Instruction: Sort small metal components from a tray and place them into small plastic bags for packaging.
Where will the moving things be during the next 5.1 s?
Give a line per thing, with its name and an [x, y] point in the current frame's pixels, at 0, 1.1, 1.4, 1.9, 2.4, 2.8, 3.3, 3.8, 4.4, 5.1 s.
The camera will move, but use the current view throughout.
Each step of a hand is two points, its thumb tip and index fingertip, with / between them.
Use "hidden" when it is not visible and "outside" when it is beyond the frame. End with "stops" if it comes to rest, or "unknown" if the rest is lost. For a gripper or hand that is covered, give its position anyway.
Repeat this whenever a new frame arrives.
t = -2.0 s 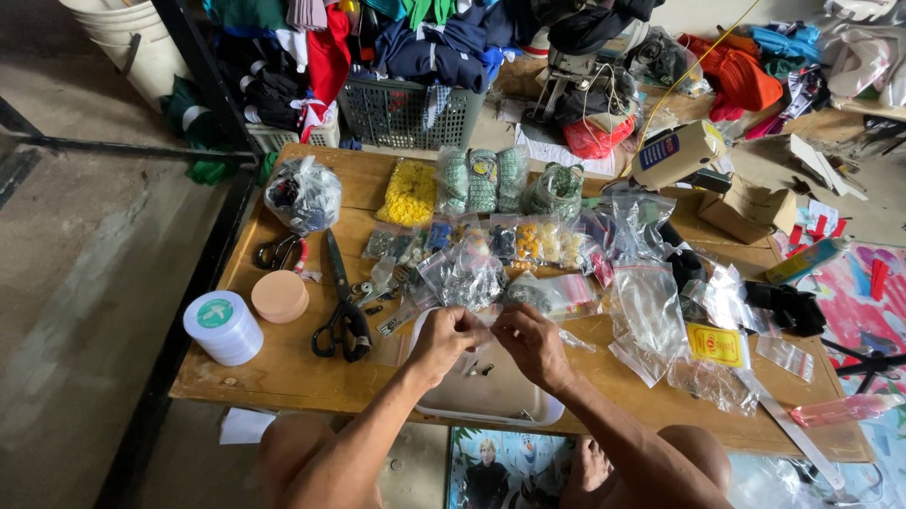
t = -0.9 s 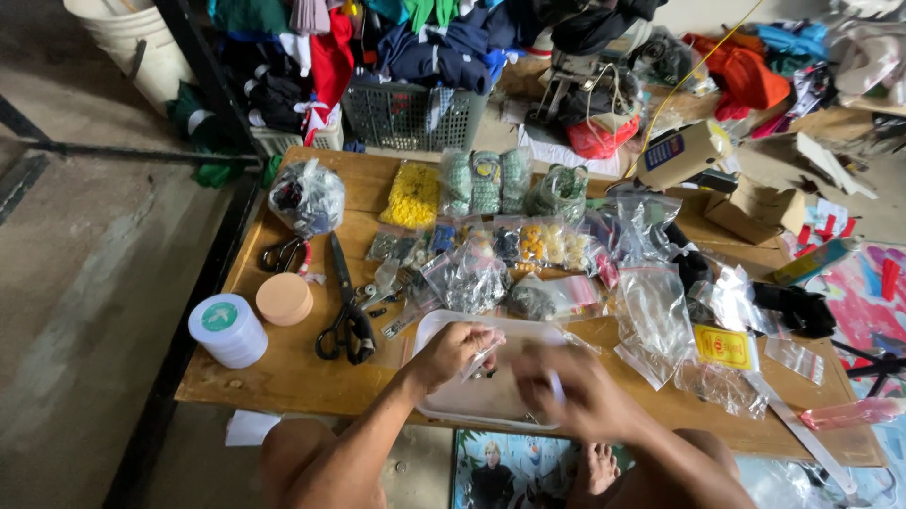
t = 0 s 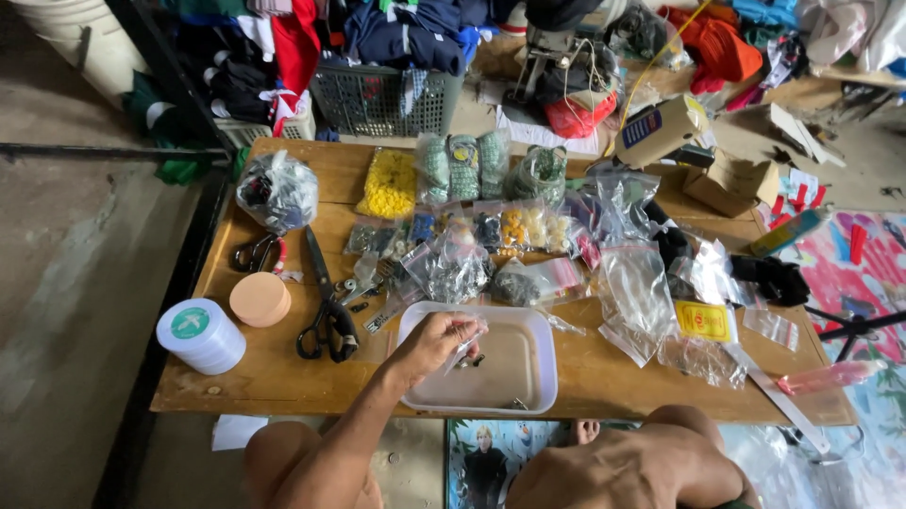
small clear zip bag: [464, 345] [476, 335] [476, 325] [484, 327] [488, 323] [486, 323] [484, 322] [481, 321] [485, 331] [483, 335]
left hand: [477, 323]/[487, 331] [500, 348]/[484, 343] [500, 344]/[476, 325] [503, 348]/[486, 319] [502, 346]/[489, 306] [495, 343]/[491, 322] [494, 356]/[488, 344] [492, 348]/[485, 296] [505, 358]/[490, 316] [503, 363]/[491, 326]
right hand: outside/[647, 473] [488, 327]/[486, 325] [492, 327]/[493, 329] [490, 322]/[489, 331] [492, 326]/[497, 328] [489, 325]/[495, 333] [491, 331]/[501, 332] [485, 327]/[478, 328] [487, 340]/[487, 319] [483, 342]/[485, 338]

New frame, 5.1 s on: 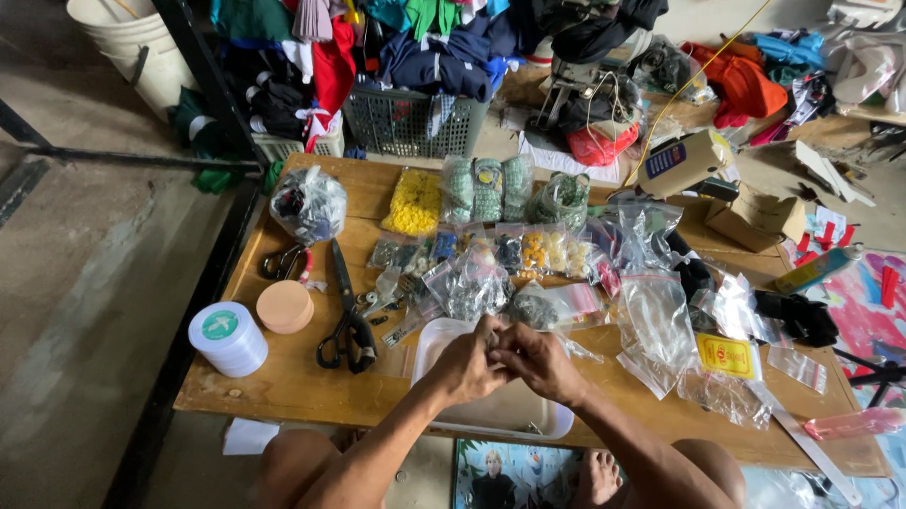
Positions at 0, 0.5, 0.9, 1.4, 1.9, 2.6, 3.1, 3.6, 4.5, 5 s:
small clear zip bag: [497, 346] [481, 335] [473, 338] [486, 336] [484, 345] [459, 325] [465, 335] [471, 338] stops
few small dark metal pieces: [485, 376] [485, 376] [485, 377] [505, 330] [490, 346] hidden hidden hidden hidden hidden
small metal clip: [534, 427] [534, 427] [534, 427] [534, 427] [534, 427] hidden hidden hidden [514, 408] [515, 394]
left hand: [515, 375]/[505, 338] [504, 360]/[489, 335] [502, 362]/[489, 336] [505, 361]/[488, 338] [510, 362]/[497, 330] [483, 332]/[468, 313] [489, 344]/[478, 324] [494, 349]/[481, 333] [495, 352]/[485, 333] [497, 354]/[489, 334]
right hand: [496, 353]/[499, 349] [503, 345]/[502, 338] [486, 378]/[487, 380] [507, 332]/[502, 328] [496, 348]/[484, 335] [462, 401]/[440, 389] [494, 414]/[483, 418] [514, 405]/[512, 415] [516, 404]/[516, 415] [518, 400]/[517, 399]

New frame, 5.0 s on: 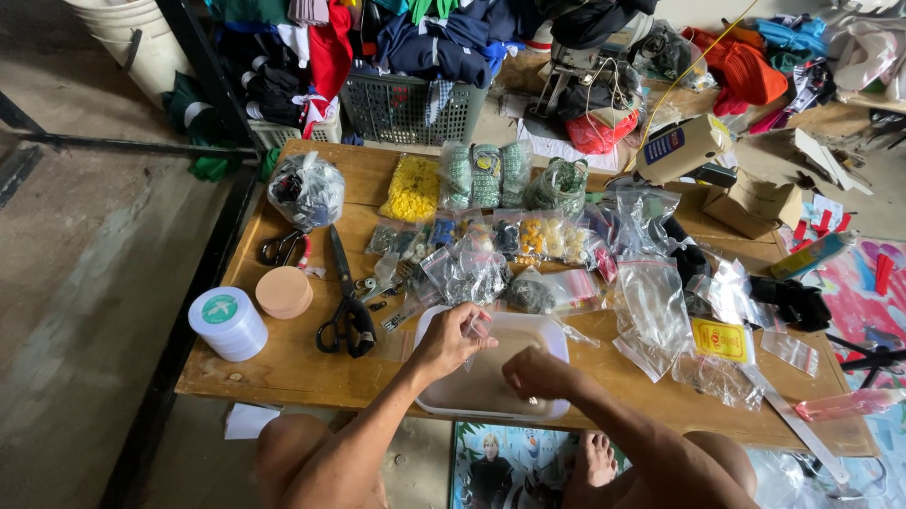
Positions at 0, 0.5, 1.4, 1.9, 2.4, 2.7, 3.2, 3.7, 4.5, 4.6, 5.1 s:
small clear zip bag: [476, 331] [487, 336] [463, 315] [471, 324] [479, 321] [486, 330] [490, 329] [492, 333] [487, 264] [485, 253] [478, 255]
few small dark metal pieces: hidden hidden hidden hidden hidden [483, 348] [483, 347] [485, 348] [488, 274] [488, 265] hidden
small metal clip: [515, 385] [500, 323] hidden hidden hidden hidden hidden hidden hidden hidden hidden
left hand: [498, 345]/[490, 325] [509, 356]/[501, 334] [482, 323]/[471, 308] [495, 336]/[482, 318] [489, 333]/[476, 315] [496, 327]/[491, 321] [491, 326]/[493, 329] [495, 326]/[491, 331] [443, 293]/[449, 289] stops
right hand: [518, 390]/[518, 390] [507, 328]/[510, 317] [523, 418]/[518, 400] [460, 407]/[460, 395] [482, 332]/[489, 317] [499, 321]/[499, 314] [497, 328]/[499, 326] [499, 331]/[501, 330] [505, 254]/[502, 272] [504, 238]/[503, 253] [497, 245]/[499, 240]

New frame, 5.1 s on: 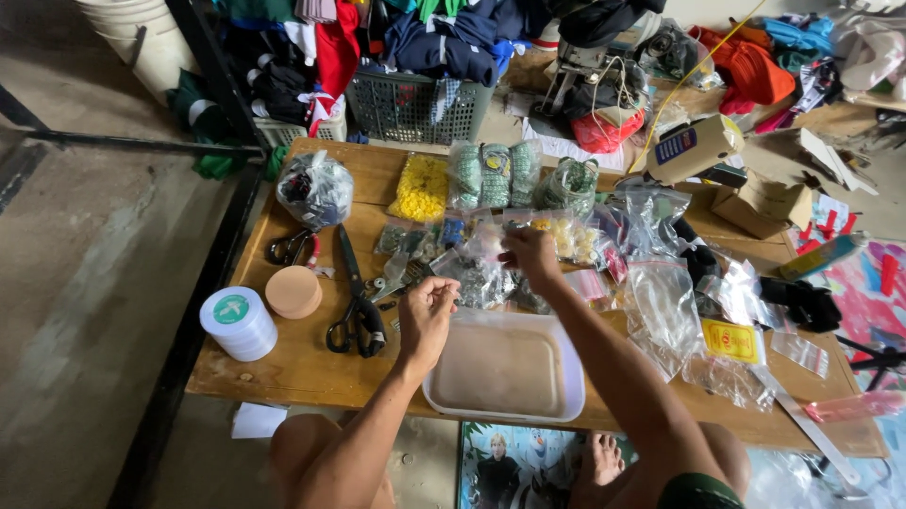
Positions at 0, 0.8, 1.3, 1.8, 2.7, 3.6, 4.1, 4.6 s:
cloudy plastic bag for dark metal parts: [527, 296] [545, 286] [546, 287] [494, 346] [516, 349] [508, 339] [498, 344] [504, 350]
left hand: [453, 288]/[459, 285] [469, 301]/[477, 300] [480, 292]/[483, 295] [489, 318]/[474, 317] [494, 326]/[494, 329] [488, 335]/[497, 339] [476, 348]/[478, 357] [501, 365]/[499, 332]
right hand: [506, 239]/[508, 235] [554, 269]/[554, 270] [558, 263]/[551, 281] [516, 336]/[520, 341] [513, 325]/[500, 326] [505, 344]/[507, 324] [499, 352]/[499, 333] [501, 350]/[499, 329]

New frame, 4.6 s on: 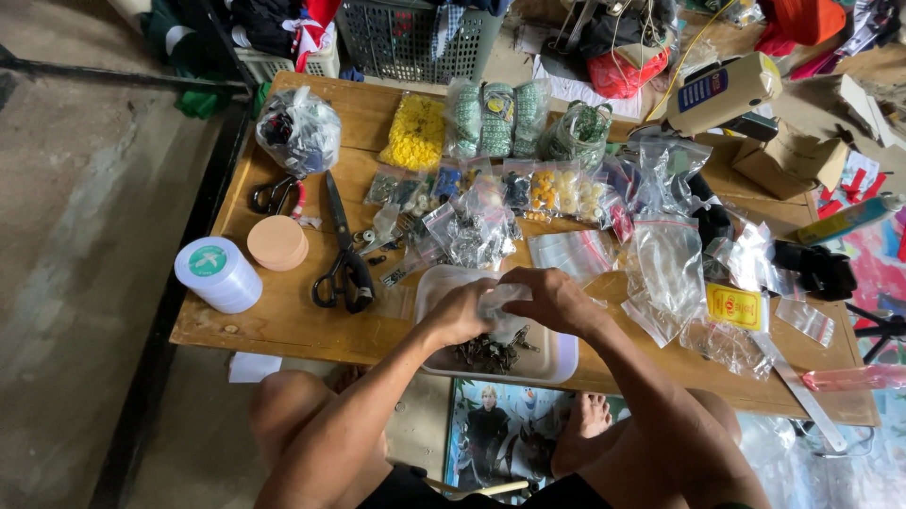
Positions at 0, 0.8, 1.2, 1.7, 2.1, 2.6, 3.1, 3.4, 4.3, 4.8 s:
cloudy plastic bag for dark metal parts: [503, 311] [502, 293] [500, 293] [510, 280] [510, 293] [503, 290] [507, 286] [506, 267] [572, 247] [572, 247]
left hand: [499, 324]/[499, 289] [503, 289]/[504, 284] [502, 274]/[492, 290] [488, 283]/[495, 274] [487, 279]/[490, 283] [493, 279]/[476, 296] [489, 276]/[474, 295] [468, 257]/[464, 271] [387, 250]/[392, 252] [386, 250]/[395, 253]
right hand: [500, 308]/[499, 286] [521, 289]/[518, 270] [525, 269]/[528, 263] [531, 268]/[534, 275] [500, 301]/[507, 276] [521, 301]/[516, 276] [533, 273]/[531, 270] [547, 258]/[542, 260] [542, 275]/[543, 266] [543, 270]/[542, 260]

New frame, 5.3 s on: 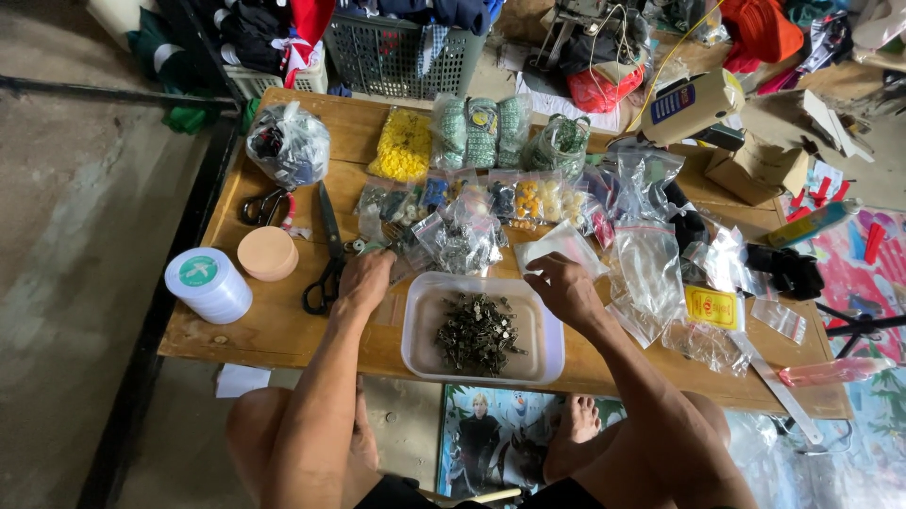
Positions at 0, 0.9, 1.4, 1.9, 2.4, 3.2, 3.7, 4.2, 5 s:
clear bag of shiny silver parts: [459, 242] [459, 242] [459, 242] [459, 242] [459, 242] [459, 242] [453, 241] [477, 266] [484, 263]
pile of dark metal components: [477, 334] [458, 344] [464, 350] [488, 348] [492, 352] [502, 350] stops
left hand: [382, 267]/[389, 274] [425, 308]/[436, 307] [418, 309]/[426, 309] [457, 315]/[456, 322] [443, 342]/[440, 356] [452, 341]/[439, 358] [464, 370]/[456, 376] [449, 347]/[429, 372] [437, 342]/[425, 368]
right hand: [529, 278]/[527, 269] [454, 376]/[437, 324] [475, 326]/[472, 322] [446, 354]/[453, 329] [490, 345]/[483, 334] [488, 294]/[485, 293] [444, 279]/[405, 260] [485, 241]/[480, 239] [483, 241]/[483, 221]

